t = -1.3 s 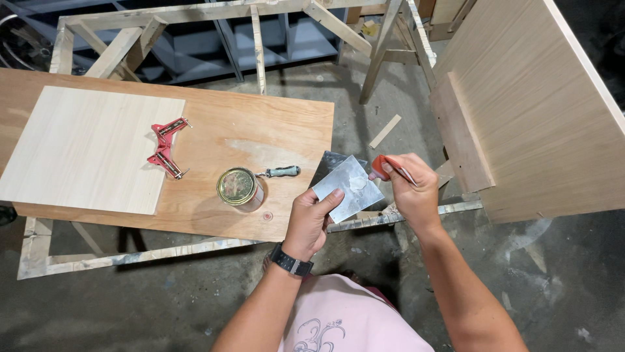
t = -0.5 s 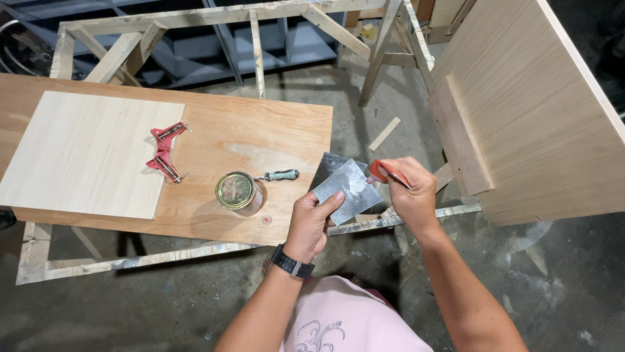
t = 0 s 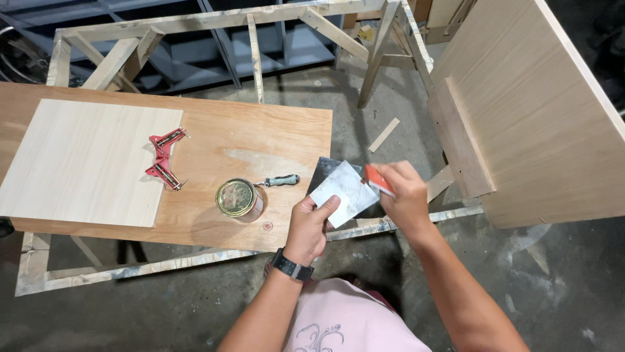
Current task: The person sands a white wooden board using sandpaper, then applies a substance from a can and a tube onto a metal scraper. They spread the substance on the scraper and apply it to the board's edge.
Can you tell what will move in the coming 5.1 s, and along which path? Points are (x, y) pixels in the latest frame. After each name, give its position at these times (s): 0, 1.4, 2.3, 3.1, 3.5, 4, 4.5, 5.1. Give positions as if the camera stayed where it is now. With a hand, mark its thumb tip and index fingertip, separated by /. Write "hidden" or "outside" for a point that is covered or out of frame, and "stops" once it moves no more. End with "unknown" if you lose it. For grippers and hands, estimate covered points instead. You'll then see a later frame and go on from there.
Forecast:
red hardener tube: (378, 178) (296, 204) stops
shiny metal scraper: (344, 194) (440, 210) (429, 275) (393, 291) (392, 296) (368, 273) (356, 262) (362, 268)
dark metal scraper: (326, 168) (423, 181) (441, 237) (407, 256) (409, 259) (459, 265) (421, 288) (407, 288)
left hand: (339, 201)/(335, 197) (425, 211)/(419, 204) (426, 277)/(427, 268) (389, 294)/(392, 284) (391, 300)/(395, 288) (367, 276)/(369, 267) (356, 263)/(357, 257) (361, 261)/(362, 262)
right hand: (377, 180)/(373, 171) (330, 172)/(338, 169) (481, 261)/(453, 247) (413, 293)/(413, 270) (418, 297)/(414, 277) (452, 278)/(464, 272) (423, 282)/(428, 280) (406, 286)/(411, 280)

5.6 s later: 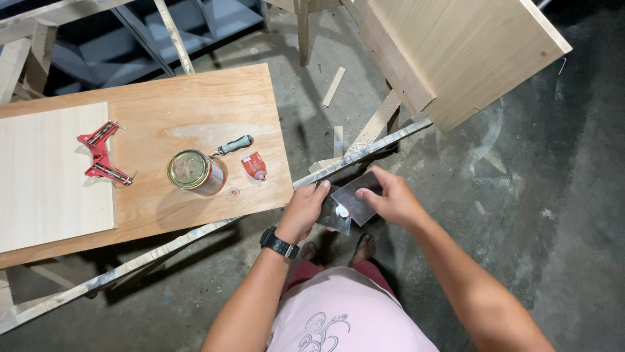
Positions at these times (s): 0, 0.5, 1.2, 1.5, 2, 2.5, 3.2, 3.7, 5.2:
shiny metal scraper: (334, 211) (330, 210) (342, 187) (350, 187) (353, 191) (352, 201) (349, 202) (344, 207) (337, 202)
dark metal scraper: (359, 198) (355, 204) (367, 201) (377, 194) (388, 197) (415, 191) (405, 184) (391, 197) (369, 203)
left hand: (334, 188)/(342, 203) (326, 188)/(334, 202) (332, 177)/(335, 178) (341, 177)/(344, 177) (343, 176)/(346, 178) (348, 188)/(351, 192) (345, 186)/(346, 190) (341, 190)/(343, 196) (337, 193)/(339, 194)
right hand: (359, 197)/(359, 189) (355, 209)/(355, 200) (375, 226)/(364, 218) (383, 219)/(372, 207) (389, 203)/(380, 185) (416, 194)/(417, 175) (407, 192)/(407, 173) (395, 202)/(392, 188) (392, 224)/(357, 218)

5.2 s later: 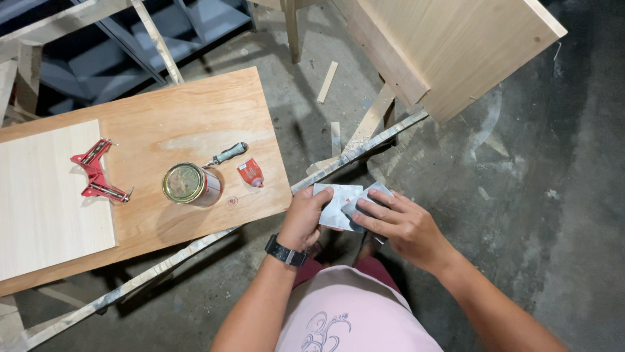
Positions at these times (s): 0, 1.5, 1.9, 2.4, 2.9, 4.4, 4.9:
shiny metal scraper: (336, 205) (338, 211) (342, 216) (341, 215) (344, 220) (340, 212) (339, 210)
dark metal scraper: (367, 206) (370, 212) (379, 212) (370, 221) (379, 220) (374, 213) (382, 212)
left hand: (335, 196)/(337, 197) (338, 201)/(340, 201) (340, 205)/(342, 205) (342, 209)/(344, 208) (345, 211)/(345, 211) (338, 199)/(341, 201) (338, 198)/(339, 197)
right hand: (392, 226)/(355, 223) (396, 236)/(356, 232) (404, 238)/(360, 232) (403, 243)/(361, 242) (405, 244)/(365, 240) (399, 231)/(361, 232) (401, 228)/(364, 231)

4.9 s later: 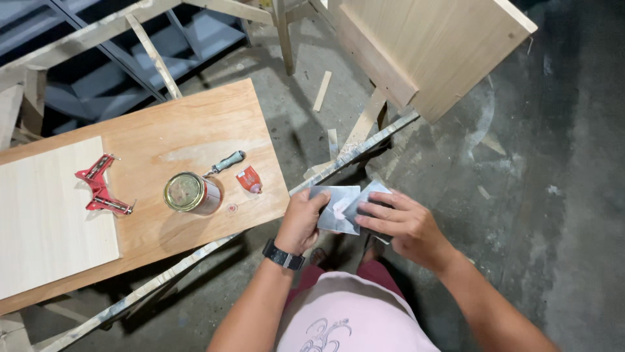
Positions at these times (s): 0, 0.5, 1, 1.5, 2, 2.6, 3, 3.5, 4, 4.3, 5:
shiny metal scraper: (336, 208) (337, 210) (343, 200) (346, 210) (340, 207) (375, 189) (432, 187) (476, 175) (477, 176) (479, 181) (478, 170)
dark metal scraper: (375, 205) (372, 204) (389, 201) (378, 195) (368, 205) (417, 205) (473, 193) (519, 176) (547, 163) (554, 150) (537, 144)
left hand: (333, 196)/(335, 196) (330, 195)/(333, 200) (335, 188)/(343, 189) (335, 198)/(344, 205) (333, 192)/(341, 200) (366, 182)/(367, 181) (428, 174)/(426, 177) (472, 163)/(471, 166) (469, 163)/(469, 162) (472, 167)/(471, 166) (477, 157)/(477, 160)
right hand: (395, 220)/(358, 225) (394, 219)/(357, 218) (398, 208)/(388, 200) (380, 200)/(379, 195) (371, 211)/(370, 205) (430, 236)/(420, 226) (472, 221)/(461, 210) (518, 196)/(513, 181) (548, 165)/(550, 154) (553, 148)/(556, 137) (542, 152)/(543, 146)

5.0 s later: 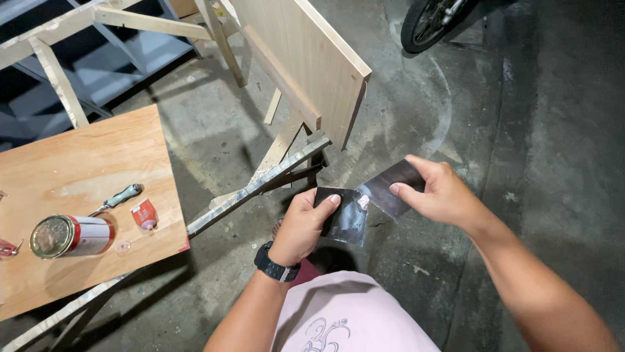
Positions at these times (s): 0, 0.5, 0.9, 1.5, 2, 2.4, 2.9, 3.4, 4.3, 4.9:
shiny metal scraper: (342, 215) (337, 213) (333, 194) (361, 216) (377, 236) (352, 222) (355, 222) (349, 218) (352, 221) (364, 224)
dark metal scraper: (394, 189) (385, 204) (403, 206) (395, 224) (429, 202) (426, 205) (409, 203) (394, 218) (393, 222) (410, 230)
left hand: (341, 201)/(342, 204) (335, 197)/(338, 201) (319, 184)/(321, 186) (354, 202)/(355, 205) (370, 218)/(372, 216) (348, 207)/(350, 205) (356, 207)/(359, 207) (349, 203)/(354, 205) (353, 210)/(354, 211) (366, 216)/(364, 215)
right hand: (400, 198)/(400, 191) (388, 210)/(386, 205) (408, 213)/(415, 202) (400, 244)/(388, 228) (433, 213)/(434, 194) (434, 209)/(434, 197) (420, 212)/(416, 200) (403, 221)/(398, 212) (408, 243)/(378, 237) (430, 247)/(397, 245)

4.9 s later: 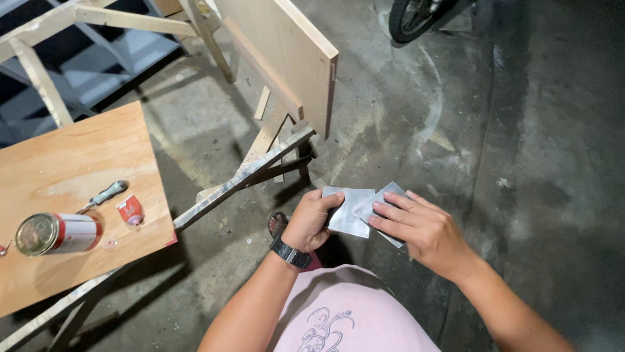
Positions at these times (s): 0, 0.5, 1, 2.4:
shiny metal scraper: (346, 210) (368, 193) (399, 147) outside
dark metal scraper: (384, 210) (412, 191) (445, 129) outside
left hand: (347, 202)/(346, 201) (371, 182)/(371, 182) (400, 138)/(400, 140) outside
right hand: (402, 226)/(372, 226) (432, 207)/(396, 205) (467, 148)/(432, 141) outside

